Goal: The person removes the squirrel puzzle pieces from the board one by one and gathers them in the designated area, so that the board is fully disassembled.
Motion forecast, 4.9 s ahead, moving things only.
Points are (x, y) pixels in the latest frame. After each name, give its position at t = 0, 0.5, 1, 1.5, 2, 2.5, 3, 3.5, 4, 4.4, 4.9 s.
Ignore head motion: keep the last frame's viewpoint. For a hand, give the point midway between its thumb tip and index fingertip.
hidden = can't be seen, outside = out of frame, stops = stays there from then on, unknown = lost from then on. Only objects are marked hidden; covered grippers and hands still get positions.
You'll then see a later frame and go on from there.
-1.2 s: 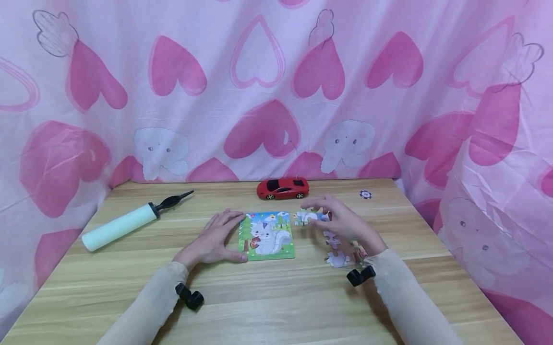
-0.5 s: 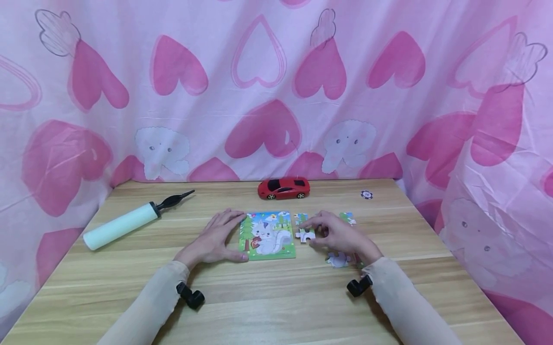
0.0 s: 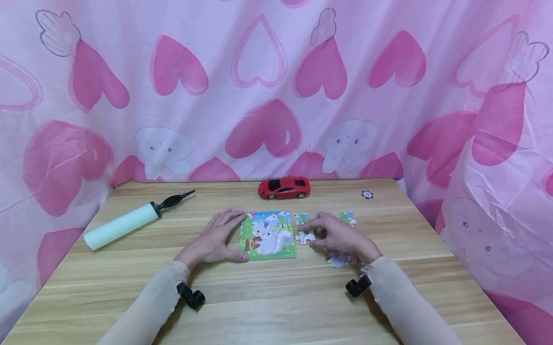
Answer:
green and white puzzle corner piece: (284, 248) (284, 248) (284, 248) (284, 248) (284, 248) (284, 248) (283, 246) (284, 246) (284, 245) (283, 242) (286, 234)
right hand: (304, 238) (305, 238) (305, 238) (297, 229) (284, 232) (282, 244) (283, 246) (282, 246) (283, 247) (283, 243) (285, 236)

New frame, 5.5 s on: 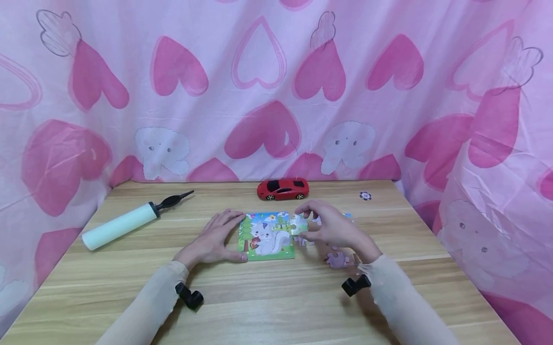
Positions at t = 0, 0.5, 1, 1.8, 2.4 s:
green and white puzzle corner piece: (298, 225) (312, 229) (310, 247) (312, 258) (312, 258)
right hand: (299, 226) (312, 232) (310, 249) (312, 261) (312, 261)

